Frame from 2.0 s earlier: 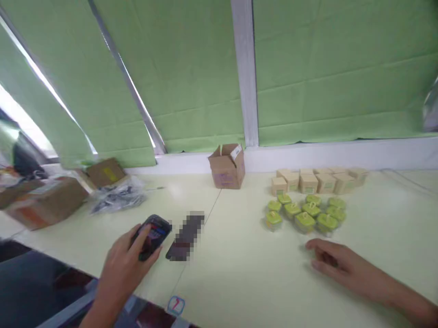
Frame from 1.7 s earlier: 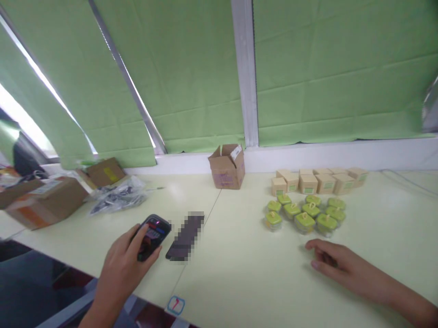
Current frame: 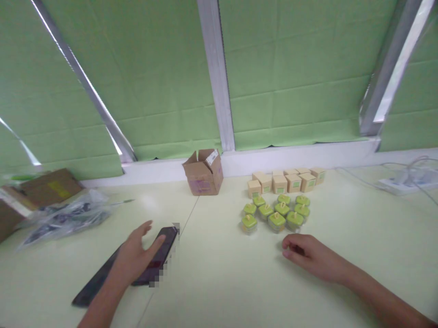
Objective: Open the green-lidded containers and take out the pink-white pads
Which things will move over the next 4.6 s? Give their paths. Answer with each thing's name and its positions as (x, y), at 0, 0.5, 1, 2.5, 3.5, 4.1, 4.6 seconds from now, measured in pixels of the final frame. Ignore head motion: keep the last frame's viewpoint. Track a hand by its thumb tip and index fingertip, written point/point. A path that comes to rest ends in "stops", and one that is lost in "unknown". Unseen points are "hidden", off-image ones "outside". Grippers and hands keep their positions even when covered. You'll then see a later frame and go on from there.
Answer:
green square lid: (249, 220) (249, 219) (274, 238) (288, 237) (291, 238) (286, 246) (287, 246)
clear plastic cup: (249, 230) (247, 227) (265, 245) (265, 241) (259, 232) (254, 229) (254, 229)
pink-white pad: hidden hidden hidden (279, 241) (284, 244) (276, 248) (278, 250)
small yellow loop handle: (249, 219) (250, 217) hidden hidden hidden hidden (297, 249)
left hand: (162, 236)/(152, 224) (252, 230)/(248, 219) (272, 252)/(274, 235) (263, 249)/(266, 228) (266, 244)/(260, 223) (279, 258)/(281, 236) (275, 261)/(286, 237)
right hand: (286, 253)/(289, 258) (287, 244)/(292, 253) (284, 244)/(292, 254) (292, 229)/(296, 243) (291, 229)/(294, 241) (287, 238)/(289, 246) (286, 259)/(278, 245)

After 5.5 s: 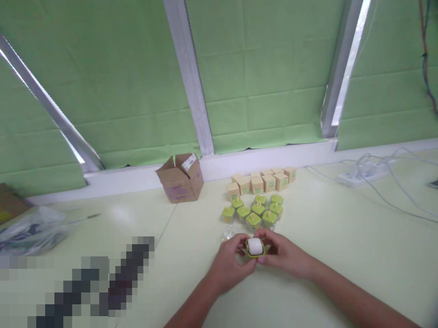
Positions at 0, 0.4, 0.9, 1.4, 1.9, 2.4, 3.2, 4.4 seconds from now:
green square lid: (255, 252) (251, 250) (250, 245) (250, 246) (250, 248) (249, 248) (250, 249) (243, 242)
pink-white pad: (255, 246) (259, 248) (259, 247) (258, 250) (259, 252) (257, 252) (257, 247) (267, 238)
left hand: (253, 261)/(254, 243) (255, 262)/(259, 245) (252, 251)/(256, 240) (254, 254)/(259, 241) (254, 257)/(264, 252) (250, 257)/(261, 254) (256, 261)/(260, 241) (243, 251)/(244, 236)
right hand: (258, 261)/(254, 242) (256, 261)/(251, 242) (259, 258)/(250, 244) (257, 266)/(249, 245) (257, 262)/(249, 247) (258, 260)/(249, 246) (257, 255)/(252, 241) (267, 244)/(264, 235)

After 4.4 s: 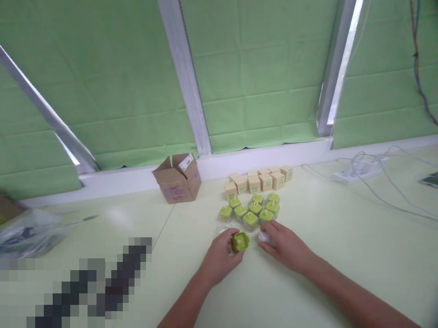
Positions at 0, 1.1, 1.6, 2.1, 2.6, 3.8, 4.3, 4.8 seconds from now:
green square lid: (240, 241) (249, 253) (250, 254) (251, 254) (251, 250) stops
left hand: (241, 250)/(242, 235) (251, 266)/(255, 246) (251, 265)/(257, 243) (252, 267)/(257, 242) (251, 262)/(257, 238) stops
right hand: (264, 243)/(261, 234) (254, 255)/(253, 253) (253, 253)/(257, 254) (254, 251)/(258, 254) (253, 249)/(256, 251) stops

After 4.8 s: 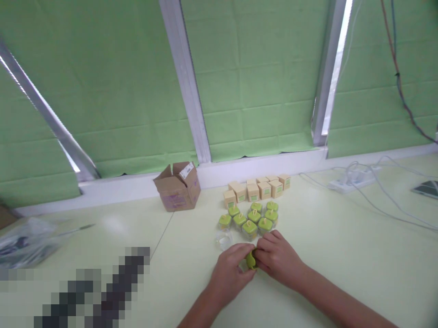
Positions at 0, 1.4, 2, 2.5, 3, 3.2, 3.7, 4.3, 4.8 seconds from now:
green square lid: (251, 260) (236, 251) (235, 250) (236, 251) (236, 251) (236, 251) (236, 251) (239, 255) hidden
green square lid: (265, 224) (265, 224) (265, 224) (265, 224) (264, 223) (264, 225) (270, 221) (255, 249) (252, 253)
clear plastic cup: (264, 231) (264, 231) (264, 231) (264, 231) (264, 231) (264, 233) (268, 229) (253, 260) (247, 262)
left hand: (250, 271)/(258, 250) (236, 259)/(236, 245) (238, 263)/(235, 245) (237, 260)/(241, 245) (238, 261)/(242, 244) (237, 261)/(242, 245) (241, 264)/(243, 244) (250, 271)/(249, 244) (250, 267)/(254, 243)
right hand: (253, 258)/(259, 259) (261, 265)/(261, 268) (259, 257)/(260, 261) (271, 233)/(267, 228) (268, 233)/(268, 220) (268, 233)/(267, 220) (270, 229)/(270, 216) (258, 263)/(251, 243) (251, 264)/(248, 244)

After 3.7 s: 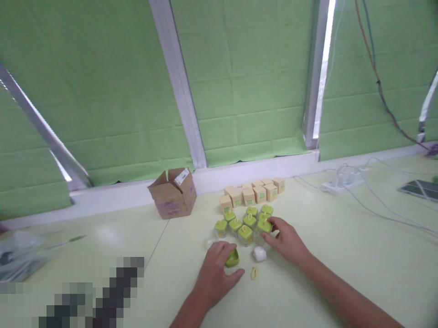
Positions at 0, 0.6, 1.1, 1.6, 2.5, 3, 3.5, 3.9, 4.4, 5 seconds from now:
green square lid: (232, 258) (235, 262) hidden hidden hidden (227, 241) stops
green square lid: (265, 226) (250, 255) (247, 260) (245, 262) (248, 258) (255, 246) (256, 245) (253, 257) (259, 272) (240, 269)
clear plastic cup: (264, 234) (247, 267) (242, 269) (241, 272) (240, 269) (235, 264) (229, 258) (230, 261) (229, 255) (229, 255)
pink-white pad: hidden hidden hidden hidden hidden (251, 253) (251, 252) (251, 266) (255, 283) (249, 266)
left hand: (238, 271)/(239, 250) (246, 278)/(244, 251) (246, 274)/(249, 249) (245, 279)/(245, 249) (249, 277)/(250, 258) (241, 275)/(241, 254) (233, 266)/(232, 248) (237, 269)/(231, 240) (247, 286)/(257, 265) (250, 281)/(246, 260)
right hand: (265, 234)/(266, 221) (254, 270)/(246, 249) (246, 271)/(243, 251) (249, 260)/(243, 261) (253, 251)/(248, 256) (260, 238)/(258, 246) (260, 237)/(259, 246) (254, 245)/(255, 255) (250, 257)/(245, 263) (245, 288)/(238, 257)

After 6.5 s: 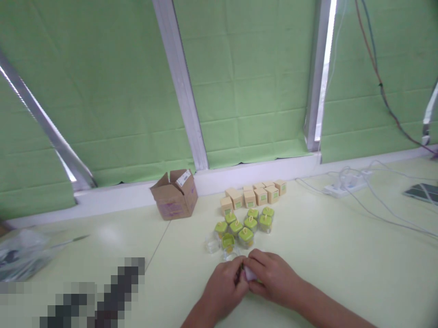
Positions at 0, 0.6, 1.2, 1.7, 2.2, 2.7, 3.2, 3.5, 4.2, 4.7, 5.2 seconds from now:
pink-white pad: (250, 272) (252, 267) (260, 250) (269, 241) (270, 245) stops
left hand: (242, 277)/(250, 270) (244, 283)/(248, 266) (240, 279)/(243, 265) (240, 278)/(242, 257) (240, 280)/(242, 257) (243, 281)/(246, 260) (246, 288)/(251, 264) (243, 287)/(249, 260) (246, 286)/(249, 260) (246, 287)/(251, 263) (246, 289)/(251, 265)
right hand: (250, 281)/(243, 268) (249, 281)/(244, 265) (262, 258)/(253, 245) (272, 246)/(263, 234) (275, 250)/(263, 234) (258, 265)/(253, 265) (250, 272)/(254, 274) (249, 266)/(255, 273) (249, 272)/(252, 275) stops

